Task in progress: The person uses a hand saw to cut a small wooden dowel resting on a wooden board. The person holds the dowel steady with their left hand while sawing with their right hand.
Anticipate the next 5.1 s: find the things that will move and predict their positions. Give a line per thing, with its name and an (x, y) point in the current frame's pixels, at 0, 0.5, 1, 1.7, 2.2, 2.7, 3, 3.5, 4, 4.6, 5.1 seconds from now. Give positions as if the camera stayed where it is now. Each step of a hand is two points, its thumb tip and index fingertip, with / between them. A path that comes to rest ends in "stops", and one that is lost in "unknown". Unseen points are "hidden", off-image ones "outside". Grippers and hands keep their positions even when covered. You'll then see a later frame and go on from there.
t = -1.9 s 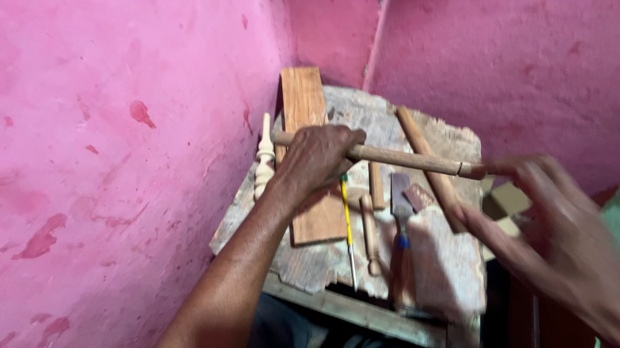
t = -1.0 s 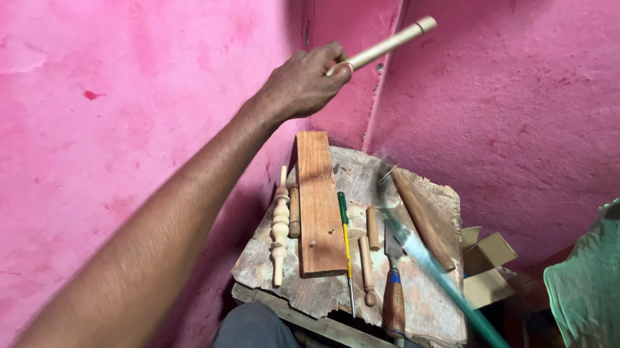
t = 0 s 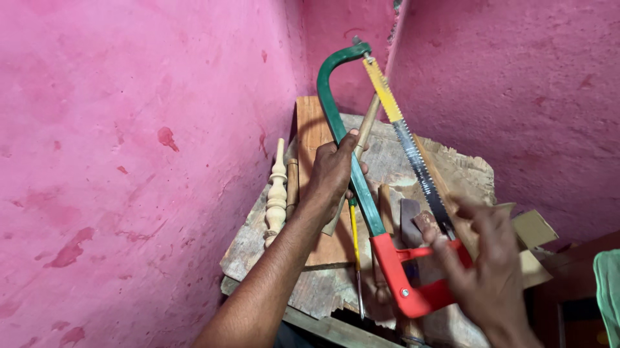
long pale wooden dowel with a grooved end: (356, 153) (341, 153) (321, 172) (329, 175) (328, 172) (327, 171) (328, 167) stops
green hacksaw with a red handle: (387, 179) (378, 170) (415, 167) (365, 190) (364, 189) (360, 191) (358, 188) (361, 187) (363, 188) (361, 188) (355, 181)
left hand: (353, 134)/(366, 150) (333, 128)/(352, 154) (320, 184)/(314, 173) (330, 181)/(327, 175) (330, 176)/(326, 168) (329, 172)/(328, 171) (328, 171)/(327, 168) (327, 172)/(328, 168) (331, 172)/(330, 166) (327, 171)/(329, 163) (326, 172)/(328, 163)
right hand: (421, 235)/(444, 197) (391, 271)/(400, 219) (459, 252)/(476, 213) (401, 255)/(415, 224) (400, 252)/(414, 221) (394, 252)/(408, 223) (389, 246)/(405, 219) (396, 244)/(404, 217) (402, 244)/(409, 217) (397, 247)/(406, 223) (386, 235)/(396, 211)

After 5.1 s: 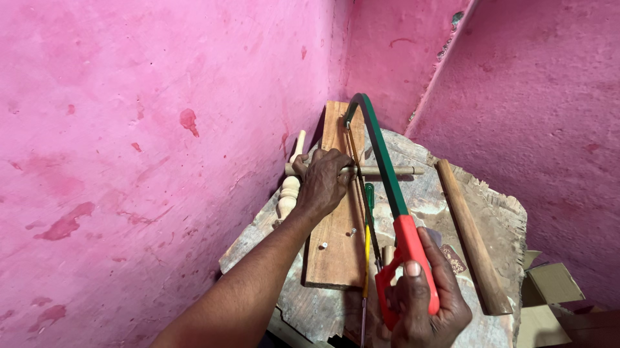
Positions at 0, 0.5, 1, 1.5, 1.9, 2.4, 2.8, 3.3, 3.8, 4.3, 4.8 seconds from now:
long pale wooden dowel with a grooved end: (354, 170) (354, 172) (354, 170) (354, 171) (353, 171) (354, 172) (355, 172) (355, 173) (359, 162) (337, 150) (350, 170)
green hacksaw with a red handle: (384, 195) (384, 201) (378, 180) (382, 193) (379, 180) (383, 192) (383, 196) (381, 192) (398, 184) (457, 164) (419, 179)
left hand: (348, 177)/(351, 168) (351, 175)/(354, 169) (350, 174)/(353, 169) (348, 176)/(352, 169) (350, 176)/(352, 169) (350, 176)/(353, 169) (352, 176)/(353, 168) (353, 177)/(353, 172) (356, 170)/(351, 161) (337, 158)/(335, 152) (353, 176)/(351, 171)
right hand: (411, 263)/(425, 236) (413, 267)/(425, 240) (402, 238)/(413, 211) (407, 259)/(421, 232) (403, 239)/(414, 211) (410, 258)/(422, 229) (405, 266)/(418, 236) (409, 258)/(421, 227) (447, 262)/(452, 226) (544, 273)/(540, 227) (474, 257)/(476, 221)

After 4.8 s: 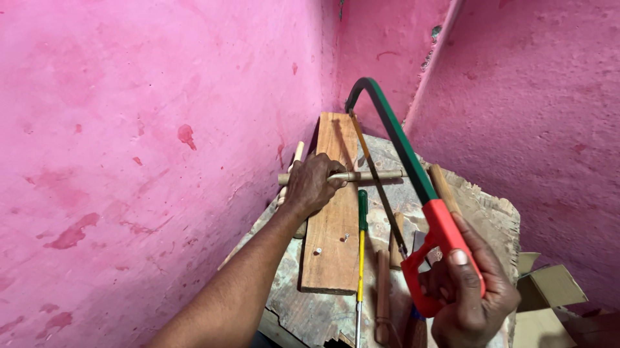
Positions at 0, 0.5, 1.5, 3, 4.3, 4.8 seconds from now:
green hacksaw with a red handle: (402, 182) (377, 192) (368, 191) (369, 193) (367, 188) (366, 169)
right hand: (456, 253)/(457, 220) (421, 258)/(425, 228) (398, 252)/(405, 223) (396, 250)/(401, 222) (394, 242)/(398, 215) (388, 214)/(390, 188)

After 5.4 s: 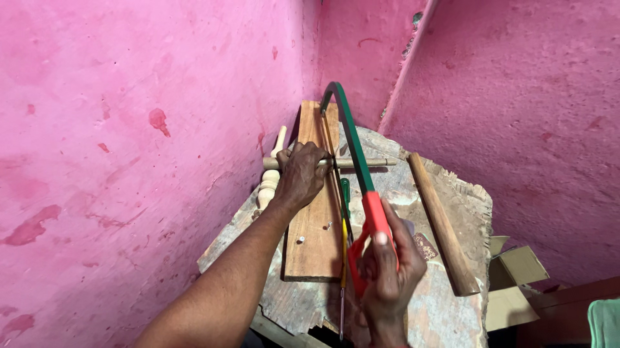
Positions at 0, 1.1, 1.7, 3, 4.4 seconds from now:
long pale wooden dowel with a grooved end: (329, 162) (330, 164) (332, 167) (327, 179) (326, 178)
green hacksaw with a red handle: (355, 177) (347, 170) (346, 155) (339, 179) (332, 152)
left hand: (325, 168)/(328, 162) (325, 173)/(327, 160) (324, 175)/(327, 162) (319, 187)/(324, 172) (317, 186)/(322, 171)
right hand: (382, 234)/(384, 203) (373, 226)/(378, 196) (367, 205)/(371, 178) (366, 238)/(371, 207) (357, 195)/(359, 169)

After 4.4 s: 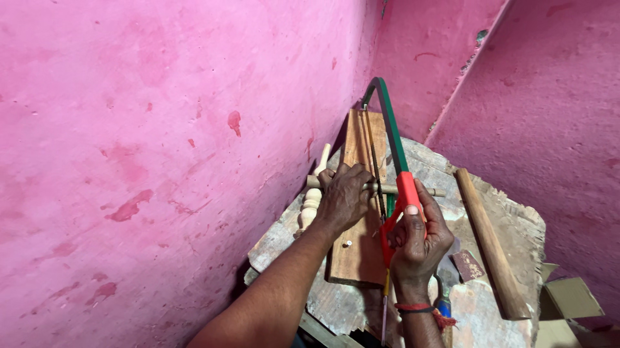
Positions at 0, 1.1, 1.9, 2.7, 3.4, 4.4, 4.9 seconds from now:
long pale wooden dowel with a grooved end: (374, 187) (376, 187) (376, 185) (375, 188) (375, 187) (375, 186) (389, 191)
green hacksaw with a red handle: (389, 162) (392, 167) (391, 160) (390, 160) (396, 191) (399, 189) (414, 199)
left hand: (364, 193)/(370, 180) (365, 194)/(372, 182) (365, 195)/(370, 183) (363, 196)/(369, 184) (369, 194)/(371, 183) (370, 192)/(373, 181) (380, 197)/(384, 184)
right hand: (413, 206)/(415, 182) (416, 215)/(419, 188) (414, 204)/(416, 178) (414, 204)/(415, 179) (427, 248)/(428, 219) (431, 247)/(432, 219) (444, 268)/(449, 236)

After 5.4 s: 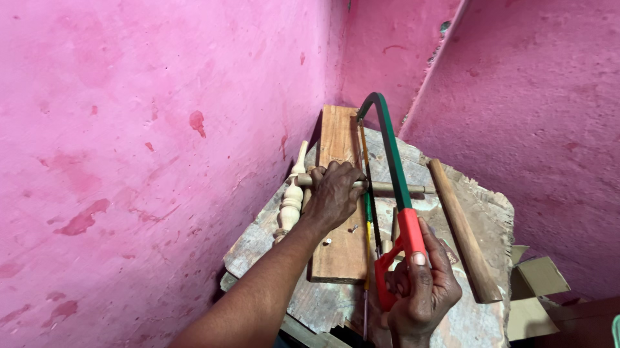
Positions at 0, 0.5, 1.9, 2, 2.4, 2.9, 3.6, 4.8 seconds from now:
green hacksaw with a red handle: (387, 190) (385, 173) (378, 178) (377, 177) (380, 177) (377, 179) (372, 176) (376, 184)
left hand: (360, 191)/(362, 179) (359, 193)/(362, 179) (355, 200)/(359, 190) (353, 200)/(359, 190) (353, 200)/(358, 187) (352, 202)/(357, 188) stops
right hand: (419, 252)/(423, 223) (410, 227)/(415, 201) (405, 228)/(406, 202) (404, 228)/(406, 201) (405, 229)/(405, 204) (404, 228)/(403, 203) (400, 224)/(400, 199) (401, 235)/(401, 209)

